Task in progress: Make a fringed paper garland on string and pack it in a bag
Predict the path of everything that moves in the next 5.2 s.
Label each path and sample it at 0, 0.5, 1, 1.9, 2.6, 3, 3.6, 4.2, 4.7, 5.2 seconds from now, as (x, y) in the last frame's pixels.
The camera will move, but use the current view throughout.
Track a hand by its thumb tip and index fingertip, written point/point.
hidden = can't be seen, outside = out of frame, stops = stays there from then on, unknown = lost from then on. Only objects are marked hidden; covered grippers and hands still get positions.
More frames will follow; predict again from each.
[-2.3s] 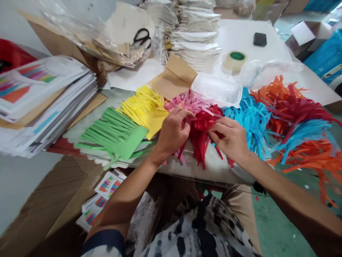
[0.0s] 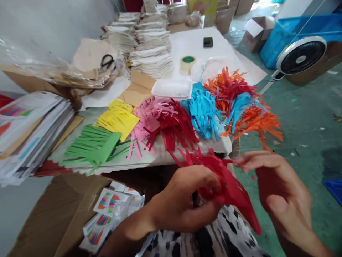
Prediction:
red fringed tissue sheet: (224, 182) (209, 170) (209, 154) (208, 152) (206, 152) (214, 149) (203, 152) (209, 152) (207, 151) (206, 151)
left hand: (224, 201)/(221, 200) (196, 163)/(196, 150) (208, 171)/(210, 154) (198, 154)/(195, 159) (197, 149)/(194, 146) (204, 155)/(211, 152) (173, 152)/(180, 152) (204, 158)/(203, 155) (198, 150)/(195, 152) (200, 149)/(194, 151)
right hand: (256, 190)/(245, 174) (224, 158)/(231, 160) (222, 145)/(223, 138) (220, 151)/(219, 152) (217, 147)/(220, 149) (249, 152)/(240, 141) (220, 163)/(212, 157) (221, 156)/(220, 156) (217, 147)/(224, 152) (217, 152)/(213, 148)

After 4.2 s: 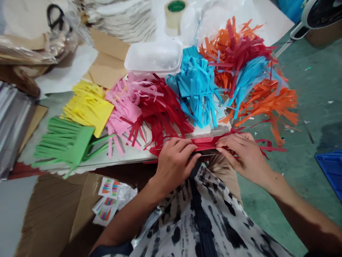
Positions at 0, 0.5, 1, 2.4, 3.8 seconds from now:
red fringed tissue sheet: (205, 143) (202, 142) (200, 142) (205, 139) (208, 137)
left hand: (198, 153)/(197, 149) (191, 142)/(187, 144) (194, 141)/(187, 144) (193, 140)/(189, 141) (202, 140)/(202, 141)
right hand: (218, 150)/(217, 149) (215, 138)/(222, 142) (214, 145)/(210, 139) (220, 137)/(221, 138) (217, 140)/(217, 137)

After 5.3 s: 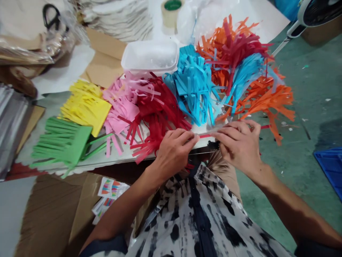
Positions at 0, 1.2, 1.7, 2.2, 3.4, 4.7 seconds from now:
red fringed tissue sheet: (204, 136) hidden hidden hidden (68, 162) hidden
left hand: (191, 147)/(201, 139) (200, 183)/(200, 182) (190, 172)/(188, 177) (182, 160)/(181, 165) (145, 142)/(149, 144) (174, 179)/(173, 182)
right hand: (219, 141)/(209, 136) (210, 165)/(201, 165) (188, 159)/(188, 161) (174, 152)/(179, 156) (143, 102)/(147, 103) (182, 182)/(171, 181)

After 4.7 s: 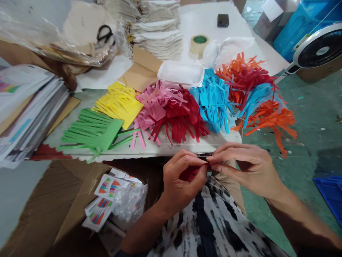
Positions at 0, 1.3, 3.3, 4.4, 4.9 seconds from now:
red fringed tissue sheet: (194, 170) (206, 168) (244, 77) stops
pink fringed tissue sheet: (153, 111) (153, 111) (153, 111) (146, 111) (142, 109)
left hand: (206, 166)/(207, 167) (216, 167)/(216, 166) (149, 129)/(156, 119) (134, 121)/(138, 116) (127, 118)/(130, 117)
right hand: (214, 168)/(209, 164) (218, 168)/(218, 162) (152, 189)/(163, 188) (150, 114)/(152, 115) (150, 109)/(149, 111)

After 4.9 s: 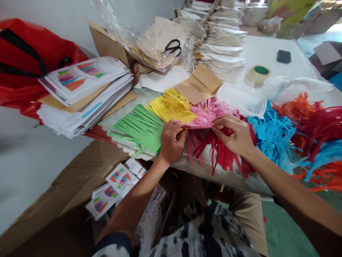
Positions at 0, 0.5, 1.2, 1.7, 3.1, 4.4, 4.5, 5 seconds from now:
pink fringed tissue sheet: (200, 123) (202, 127) (208, 130) (208, 127) outside (266, 188) (272, 187) (268, 188)
left hand: (187, 129)/(190, 129) (193, 133)/(194, 133) (196, 131)/(201, 126) (197, 122)/(191, 123) outside/(333, 178) (256, 173)/(257, 154) (281, 196)/(276, 169) (273, 210)/(282, 206)
right hand: (214, 128)/(213, 129) (215, 133)/(212, 133) (221, 141)/(217, 140) (228, 138)/(226, 137) outside (294, 188)/(287, 179) (289, 184)/(286, 175) (284, 219)/(278, 197)

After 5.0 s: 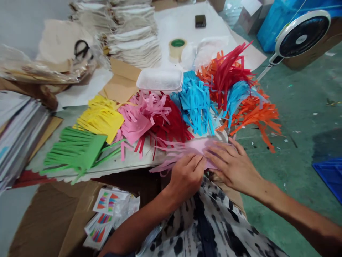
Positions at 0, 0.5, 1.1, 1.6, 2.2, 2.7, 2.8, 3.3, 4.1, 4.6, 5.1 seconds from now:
pink fringed tissue sheet: (200, 150) (204, 150) (202, 147) (198, 148) (211, 147) (213, 147) (209, 147) (201, 148) (204, 147) (201, 148) (199, 147)
left hand: (202, 167)/(208, 159) (192, 153)/(191, 156) (189, 147)/(185, 152) (163, 139)/(164, 134) (210, 170)/(212, 151) (210, 173)/(208, 150) (210, 173)/(207, 151) (158, 148)/(152, 159) (195, 151)/(192, 154) (190, 145)/(186, 149) (188, 146)/(181, 149)
right hand: (214, 168)/(205, 154) (217, 152)/(218, 152) (214, 145)/(216, 147) (214, 144)/(216, 145) (269, 130)/(264, 124) (224, 158)/(221, 148) (217, 164)/(210, 153) (215, 161)/(208, 153) (216, 149)/(217, 150) (212, 142)/(217, 144) (216, 156)/(205, 150)

